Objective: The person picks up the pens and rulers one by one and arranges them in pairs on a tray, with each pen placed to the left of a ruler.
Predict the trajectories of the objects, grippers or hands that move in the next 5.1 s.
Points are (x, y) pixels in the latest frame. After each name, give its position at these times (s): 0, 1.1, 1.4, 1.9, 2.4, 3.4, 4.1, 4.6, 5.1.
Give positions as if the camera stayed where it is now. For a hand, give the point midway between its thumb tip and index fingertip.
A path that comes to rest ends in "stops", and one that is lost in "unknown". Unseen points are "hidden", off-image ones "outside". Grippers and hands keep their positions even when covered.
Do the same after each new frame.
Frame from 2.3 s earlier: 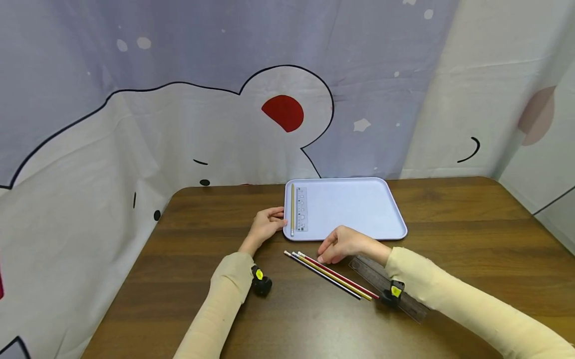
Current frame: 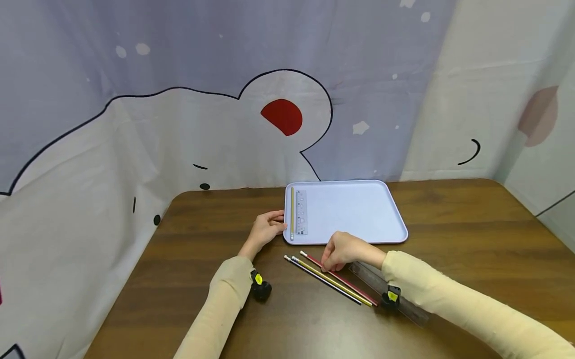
red striped pencil: (339, 278) (336, 274) (334, 269) (331, 261) (329, 251) (329, 239) (323, 230) (320, 224) (319, 220)
right hand: (320, 267) (317, 259) (316, 255) (314, 247) (314, 237) (316, 223) (311, 217) (311, 211) (311, 206)

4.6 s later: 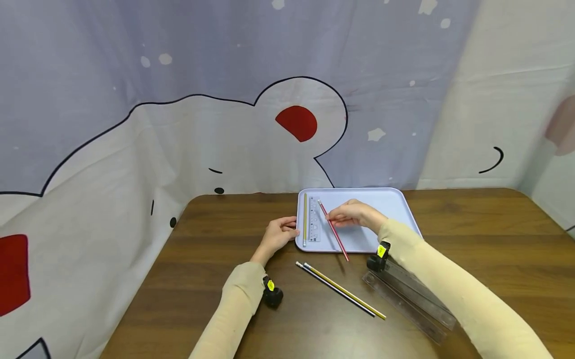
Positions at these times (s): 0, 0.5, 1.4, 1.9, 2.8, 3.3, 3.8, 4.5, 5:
red striped pencil: (333, 230) (332, 226) (329, 222) (329, 221) (326, 221) stops

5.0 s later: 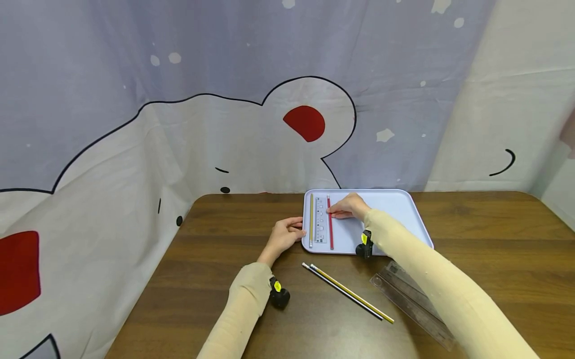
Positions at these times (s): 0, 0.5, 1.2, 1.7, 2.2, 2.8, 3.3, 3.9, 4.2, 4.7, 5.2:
right hand: (326, 210) (325, 210) (326, 211) (331, 213) (337, 216) (343, 220) (348, 224) (354, 230) (357, 231) (366, 233) (372, 237)

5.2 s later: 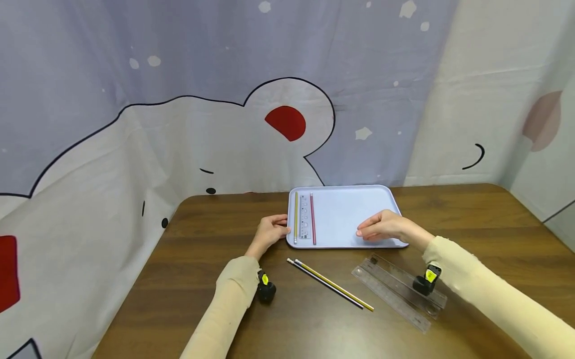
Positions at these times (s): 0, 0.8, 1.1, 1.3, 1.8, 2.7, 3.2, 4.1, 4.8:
right hand: (353, 231) (362, 239) (365, 243) (366, 246) (371, 249) (383, 257) (389, 262) (389, 269) (389, 270)

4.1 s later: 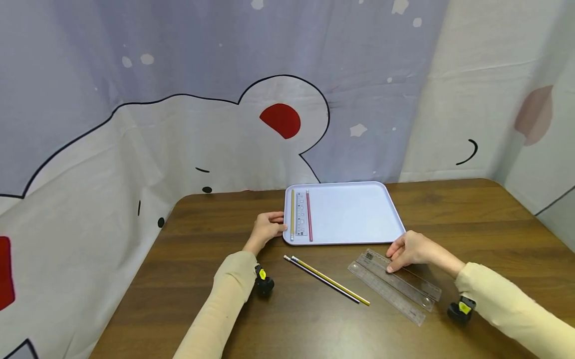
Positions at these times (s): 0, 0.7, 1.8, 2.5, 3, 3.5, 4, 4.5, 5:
clear plastic ruler: (402, 273) (403, 273) (400, 271) (402, 271) (399, 268) (394, 264) (387, 261) (379, 255) (373, 251)
right hand: (384, 264) (385, 265) (385, 265) (383, 259) (382, 256) (377, 253) (370, 247) (364, 241) (360, 236)

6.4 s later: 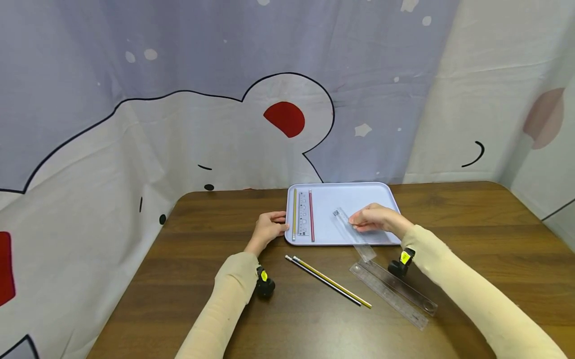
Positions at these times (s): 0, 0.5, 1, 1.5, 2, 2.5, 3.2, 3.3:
clear plastic ruler: (354, 234) (347, 230) (340, 226) (337, 223) (332, 221) (331, 219) (327, 216) (327, 216)
right hand: (346, 223) (341, 217) (336, 214) (333, 211) (327, 210) (325, 208) stops

